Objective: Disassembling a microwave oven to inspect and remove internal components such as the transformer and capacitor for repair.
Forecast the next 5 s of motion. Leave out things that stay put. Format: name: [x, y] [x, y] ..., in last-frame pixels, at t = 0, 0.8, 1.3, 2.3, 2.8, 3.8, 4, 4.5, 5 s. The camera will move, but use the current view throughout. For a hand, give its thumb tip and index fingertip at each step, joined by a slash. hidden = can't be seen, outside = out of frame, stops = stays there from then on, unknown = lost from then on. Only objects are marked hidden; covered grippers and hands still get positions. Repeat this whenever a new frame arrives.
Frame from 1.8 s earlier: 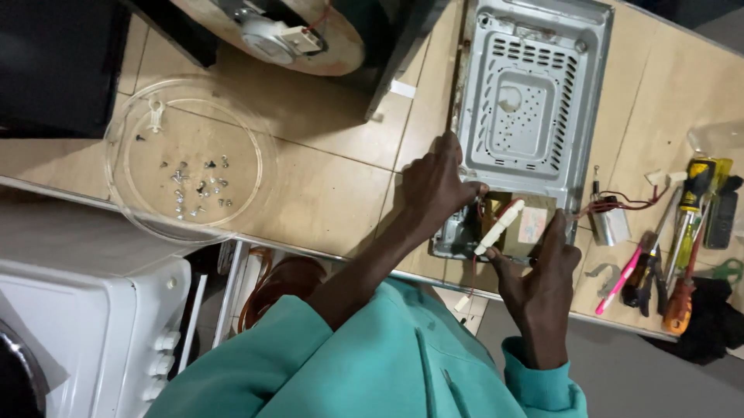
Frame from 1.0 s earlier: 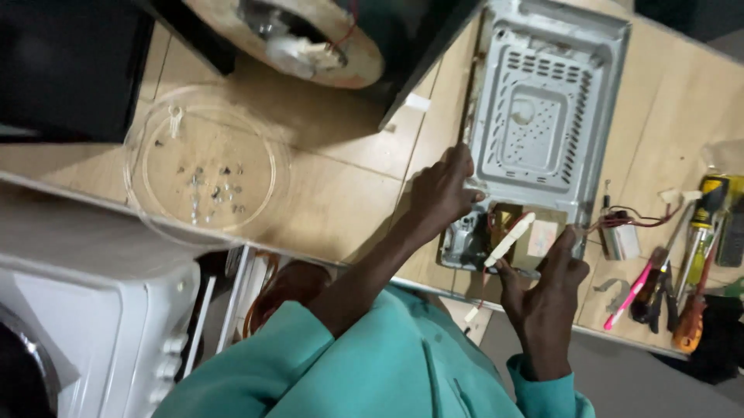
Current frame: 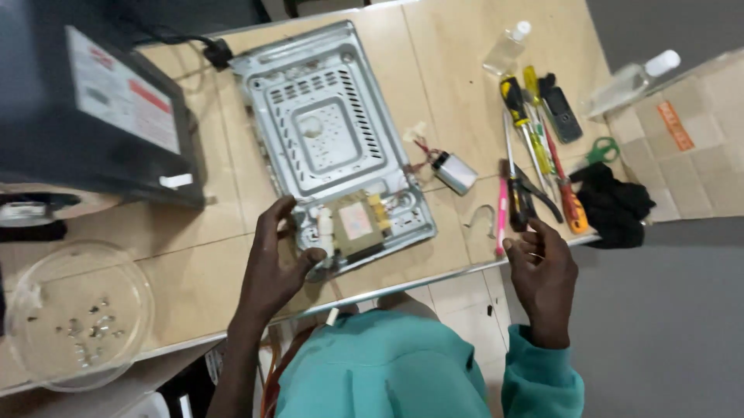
transformer with label: [352, 225] [363, 220] [371, 218] [355, 218] [354, 221] [352, 222] [350, 222] [359, 218] [343, 223]
black-handled screwdriver: [515, 195] [515, 195] [522, 187] [436, 300] [339, 291] [318, 277] [329, 268] [309, 258] [318, 256]
left hand: [333, 250]/[292, 196] [381, 254]/[355, 188] [384, 256]/[360, 189] [349, 232]/[351, 181] [350, 233]/[354, 182] [342, 231]/[357, 182] [339, 230]/[356, 182] [354, 228]/[359, 183] [323, 234]/[353, 182]
right hand: [504, 242]/[531, 220] [565, 194]/[569, 180] [517, 211]/[530, 216] [441, 322]/[473, 292] [339, 308]/[348, 281] [336, 291]/[312, 277] [333, 286]/[336, 269] [322, 276]/[312, 250] [330, 264]/[343, 249]

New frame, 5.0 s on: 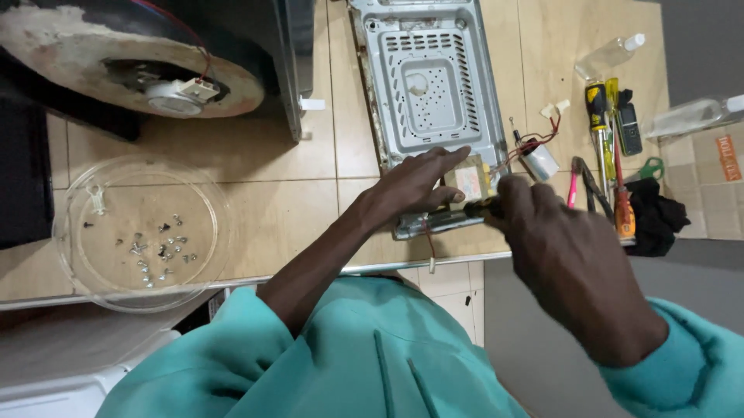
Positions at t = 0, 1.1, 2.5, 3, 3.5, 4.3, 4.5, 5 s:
transformer with label: [465, 183] [455, 188] [441, 201] stops
black-handled screwdriver: [481, 208] [465, 219] hidden hidden [413, 258] [371, 263] [374, 259] [395, 265]
small metal screw: hidden hidden hidden hidden [178, 275] [180, 281] [192, 281] [218, 274]
left hand: [461, 189]/[468, 146] [455, 196]/[466, 151] [153, 287]/[137, 277] [158, 270]/[152, 277] [173, 274]/[148, 265] [193, 275]/[166, 274] [202, 276]/[179, 269] [236, 278]/[215, 268]
right hand: [495, 217]/[516, 205] [472, 223]/[492, 226] unknown

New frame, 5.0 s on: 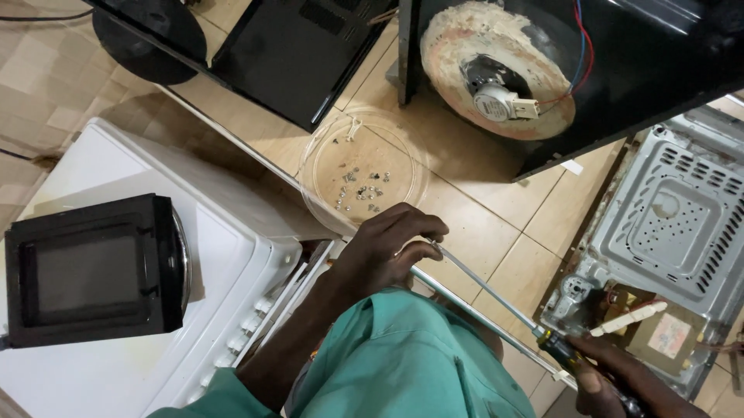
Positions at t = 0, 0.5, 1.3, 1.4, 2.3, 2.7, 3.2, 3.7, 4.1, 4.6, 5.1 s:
transformer with label: [658, 332] [658, 332] [666, 337] [664, 334] [668, 338] [670, 340] [677, 341] [680, 342] [678, 341] [685, 344] [692, 346]
black-handled screwdriver: [558, 348] outside outside outside outside outside outside outside outside outside outside
small metal screw: [435, 243] [508, 264] outside outside hidden hidden hidden hidden hidden hidden hidden
left hand: [440, 254]/[443, 238] [476, 268]/[479, 214] [670, 348]/[681, 295] [661, 343]/[676, 294] [660, 341]/[674, 299] [660, 341]/[676, 298] [666, 341]/[675, 301] [664, 342]/[675, 300] [658, 340]/[673, 299] [661, 341]/[675, 301] [666, 342]/[679, 303]
right hand: [578, 365]/[567, 336] outside outside outside outside outside outside outside outside outside outside

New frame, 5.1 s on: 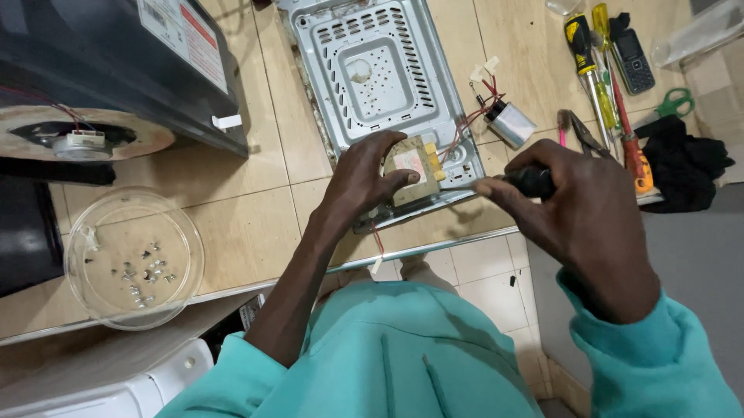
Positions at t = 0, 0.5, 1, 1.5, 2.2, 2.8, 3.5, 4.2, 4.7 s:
transformer with label: [410, 168] [409, 172] [410, 172] [394, 159] [394, 159] [394, 159] [423, 168] [426, 172] [420, 179]
black-handled screwdriver: [509, 182] [495, 190] [486, 186] [486, 179] [488, 189] [485, 180] [498, 172] [499, 200] [470, 189]
left hand: [415, 174]/[406, 137] [416, 175]/[408, 140] [423, 180]/[423, 135] [483, 197]/[495, 183] [464, 194]/[470, 198] [462, 187]/[463, 195] [429, 198]/[431, 147] [429, 200]/[432, 149] [422, 210]/[426, 148]
right hand: [476, 189]/[514, 173] [500, 169]/[519, 179] [479, 160]/[556, 195] [499, 190]/[500, 160] [470, 202]/[491, 179] [473, 191]/[504, 170] [472, 154]/[535, 175] [516, 225]/[497, 206] [461, 200]/[490, 180]

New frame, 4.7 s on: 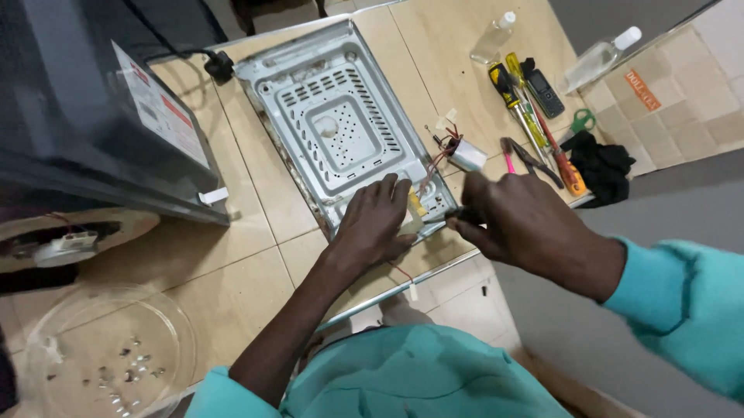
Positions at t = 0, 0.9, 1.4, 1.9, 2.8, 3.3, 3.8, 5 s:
black-handled screwdriver: [459, 216] hidden hidden hidden [474, 211] [437, 216] [456, 218] hidden
left hand: [411, 241]/[407, 185] [383, 156]/[369, 122] [419, 162]/[384, 130] [419, 169]/[386, 157] [409, 171]/[380, 153] [410, 166]/[387, 160] [412, 170]/[387, 164] [391, 175]/[384, 159]
right hand: [453, 227]/[475, 206] [461, 248]/[462, 223] unknown

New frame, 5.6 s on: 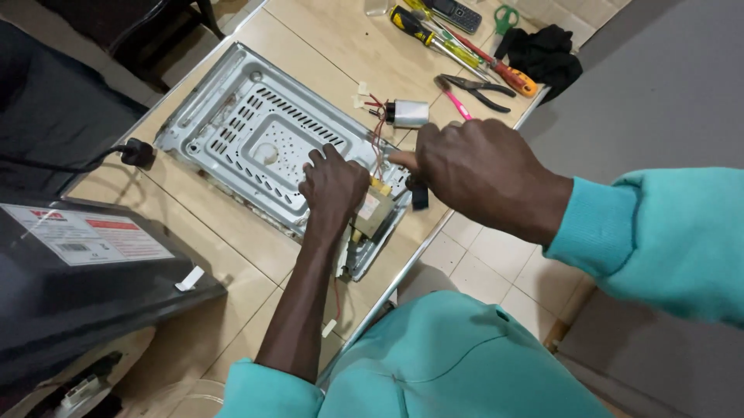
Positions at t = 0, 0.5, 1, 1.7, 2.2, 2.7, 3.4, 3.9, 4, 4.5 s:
black-handled screwdriver: [416, 186] hidden hidden hidden [425, 183] [424, 191] [440, 181] [426, 193] stops
right hand: [399, 168]/[448, 164] [378, 167]/[447, 170] [399, 181]/[400, 134] [404, 177]/[437, 149] [443, 185]/[417, 175] [402, 173]/[435, 162] [417, 163]/[438, 160] [435, 200]/[432, 185] [408, 185]/[440, 169] [413, 193]/[440, 178]

